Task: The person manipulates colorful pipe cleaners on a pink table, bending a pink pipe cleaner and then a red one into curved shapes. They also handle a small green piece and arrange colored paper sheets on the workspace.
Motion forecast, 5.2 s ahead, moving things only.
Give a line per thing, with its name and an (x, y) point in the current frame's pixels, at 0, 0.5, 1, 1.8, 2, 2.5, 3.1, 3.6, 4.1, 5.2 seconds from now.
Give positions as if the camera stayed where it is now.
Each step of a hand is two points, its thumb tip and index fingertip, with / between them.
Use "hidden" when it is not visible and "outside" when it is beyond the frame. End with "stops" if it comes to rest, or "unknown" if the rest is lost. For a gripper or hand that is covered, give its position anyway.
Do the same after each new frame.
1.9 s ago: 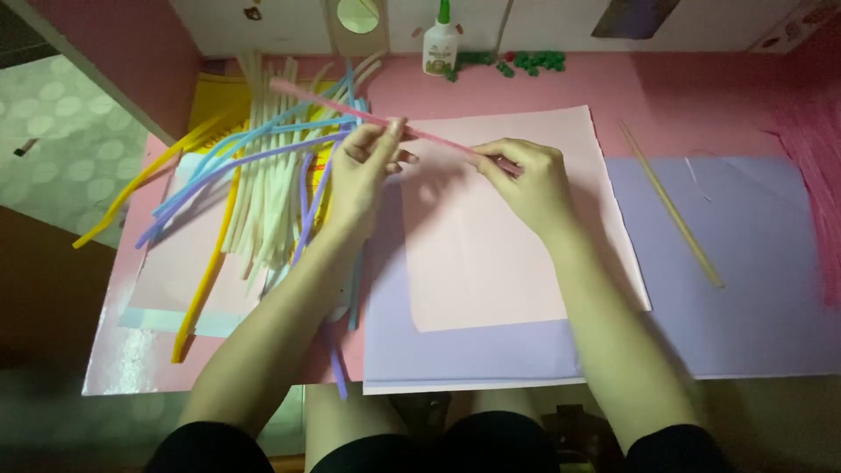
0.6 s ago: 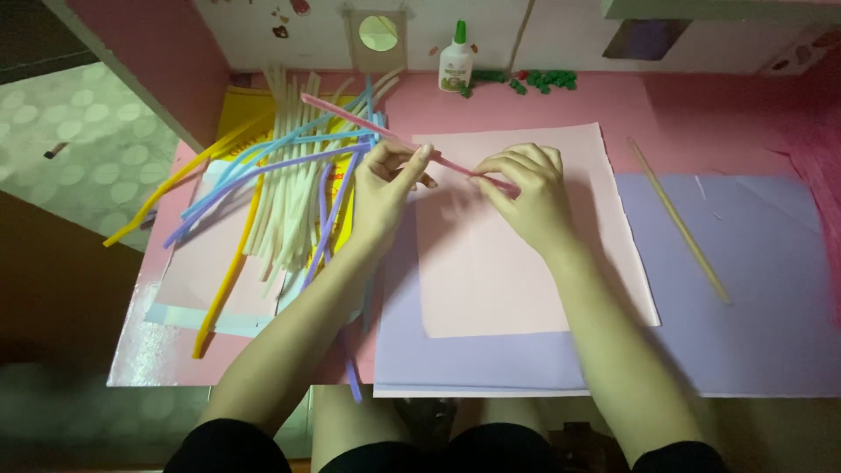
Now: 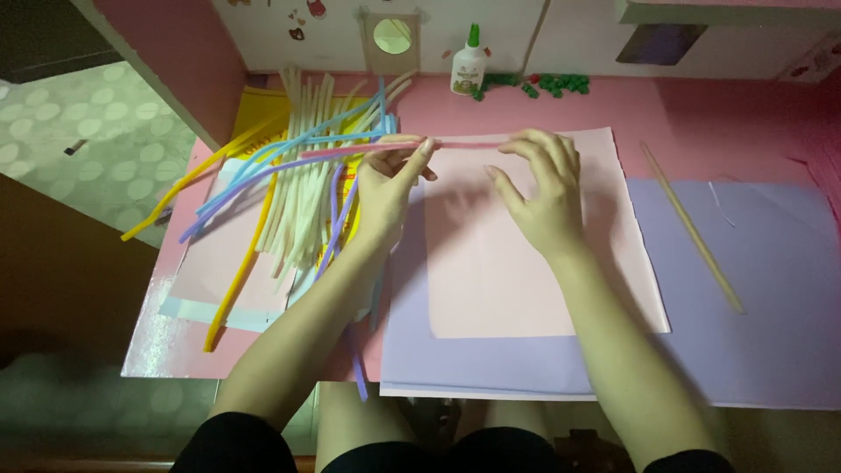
pink pipe cleaner: (444, 145) (471, 159) (478, 160) (483, 169) (483, 170) (476, 166) (483, 175) (480, 172) (531, 146) (489, 162)
left hand: (435, 144)/(428, 140) (454, 158)/(442, 167) (460, 160)/(453, 163) (459, 162)/(451, 168) (461, 163)/(453, 165) (462, 166)/(452, 155) (459, 163)/(455, 167) (448, 154)/(443, 154) (452, 167)/(465, 160) (442, 151)/(456, 155)
right hand: (492, 165)/(501, 151) (483, 168)/(482, 142) (492, 159)/(484, 160) (484, 169)/(487, 160) (480, 173)/(486, 164) (487, 174)/(489, 163) (489, 179)/(492, 172) (488, 178)/(494, 172) (586, 121)/(568, 124) (517, 154)/(509, 148)

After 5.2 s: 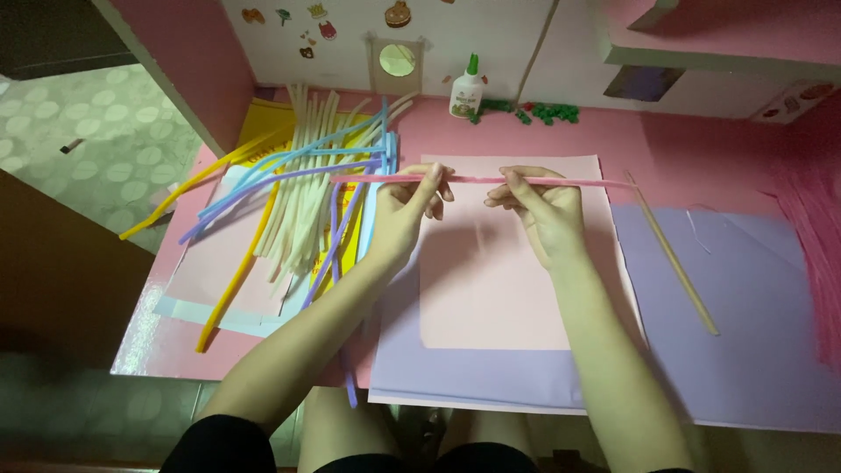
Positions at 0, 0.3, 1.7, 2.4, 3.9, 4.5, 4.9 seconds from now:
pink pipe cleaner: (484, 180) (506, 178) (496, 178) (516, 183) (495, 158) (516, 157) (475, 164)
left hand: (440, 168)/(453, 172) (457, 184)/(470, 194) (420, 156)/(431, 158) (457, 178)/(447, 172) (384, 133)/(398, 134) (381, 137)/(397, 128) (438, 164)/(436, 150)
right hand: (509, 175)/(502, 169) (518, 173)/(512, 169) (519, 175)/(510, 161) (497, 182)/(491, 172) (564, 155)/(536, 151) (578, 151)/(552, 137) (539, 160)/(514, 151)

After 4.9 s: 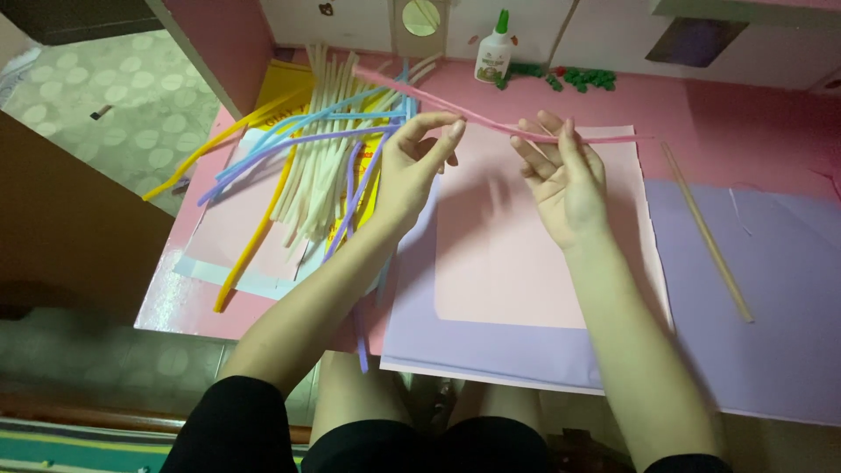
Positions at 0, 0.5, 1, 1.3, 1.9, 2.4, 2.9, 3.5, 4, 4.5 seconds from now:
pink pipe cleaner: (499, 127) (480, 144) (470, 143) (456, 111) (435, 163) (479, 176) (507, 174) (488, 133) (492, 143) (494, 155)
left hand: (460, 126)/(458, 112) (443, 120)/(435, 105) (422, 110)/(442, 100) (409, 108)/(427, 92) (444, 131)/(452, 108) (483, 162)/(494, 157) (501, 188)/(515, 200) (498, 175)/(513, 190) (497, 180)/(511, 196) (473, 145)/(479, 153)
right hand: (570, 125)/(542, 116) (532, 139)/(510, 131) (533, 139)/(515, 132) (560, 131)/(559, 110) (556, 124)/(519, 130) (518, 143)/(514, 139) (566, 124)/(563, 128) (557, 125)/(543, 125) (495, 160)/(489, 163) (495, 174)/(496, 177)

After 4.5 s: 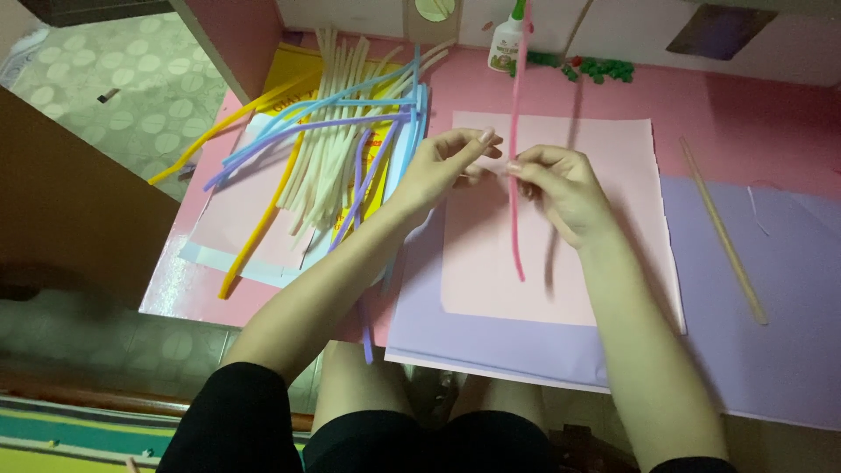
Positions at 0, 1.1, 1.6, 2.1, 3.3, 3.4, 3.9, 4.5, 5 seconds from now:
pink pipe cleaner: (513, 145) (446, 169) (426, 174) (420, 162) stops
large purple paper sheet: (689, 286) (689, 286) (689, 286) (689, 286) (725, 279) (721, 278) (684, 269) stops
left hand: (490, 134)/(494, 143) (457, 139)/(455, 115) (426, 146)/(431, 127) (430, 141)/(444, 122) (486, 186)/(483, 131) (486, 186)/(483, 131) (489, 178)/(484, 133) (481, 194)/(488, 142) (477, 178)/(483, 140)
right hand: (510, 165)/(512, 169) (517, 147)/(508, 151) (542, 135)/(533, 136) (628, 102)/(633, 96) (608, 181)/(652, 137) (608, 178)/(650, 136) (651, 171)/(705, 129) (636, 158)/(662, 115) (512, 84)/(528, 75)

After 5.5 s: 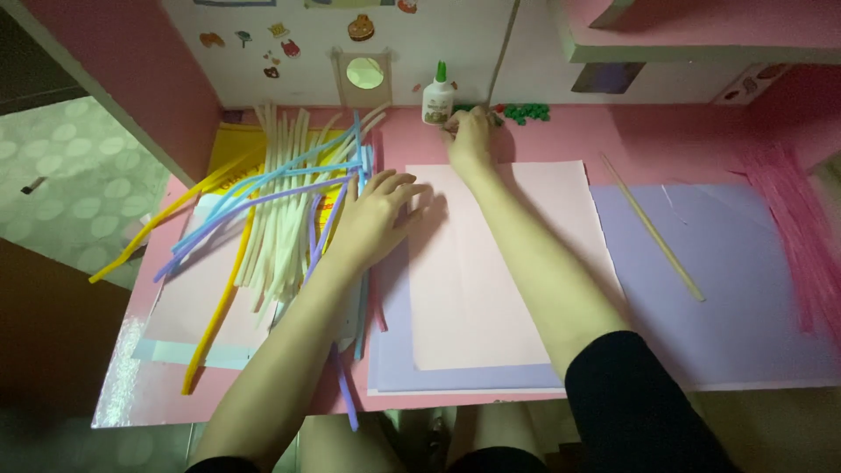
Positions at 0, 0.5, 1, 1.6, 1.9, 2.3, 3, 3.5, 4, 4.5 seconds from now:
small green piece: (448, 127) (446, 178) (443, 196) (450, 197) (452, 197) (447, 203) (445, 203) (444, 205) (438, 202) (437, 206)
left hand: (420, 218)/(425, 191) (436, 198)/(428, 165) (444, 204)/(445, 188) (446, 203)/(449, 192) (441, 199)/(448, 192) (437, 202)/(436, 204) (430, 200)/(435, 204) (435, 199)/(441, 208) (427, 195)/(430, 208) (428, 191)/(434, 221)
right hand: (448, 135)/(450, 127) (450, 177)/(446, 176) (448, 195)/(438, 201) (453, 191)/(440, 203) (453, 186)/(440, 203) (444, 192)/(437, 217) (453, 198)/(446, 210) (454, 200)/(445, 213) (456, 192)/(449, 196) (444, 202)/(439, 214)

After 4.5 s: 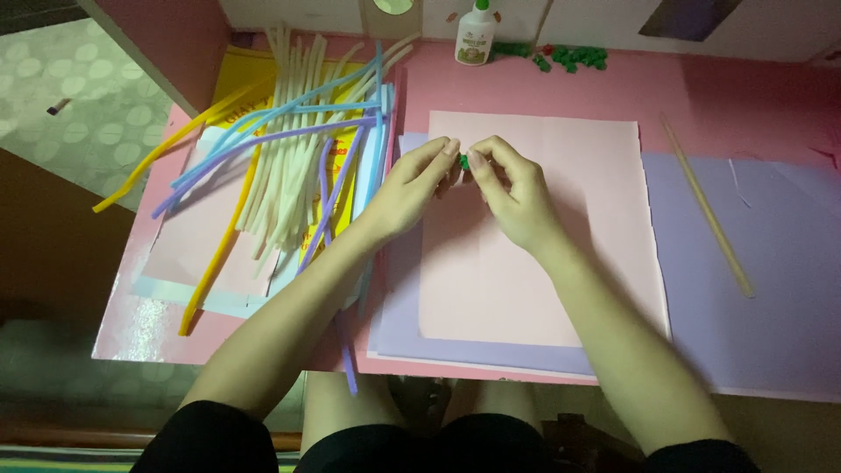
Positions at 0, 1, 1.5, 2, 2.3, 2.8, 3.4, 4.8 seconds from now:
left hand: (454, 143)/(458, 179) (459, 153)/(470, 165) (461, 155)/(469, 165) (444, 150)/(452, 168) (449, 157)/(451, 173) (452, 144)/(454, 170) (461, 153)/(457, 157) (460, 152)/(471, 149)

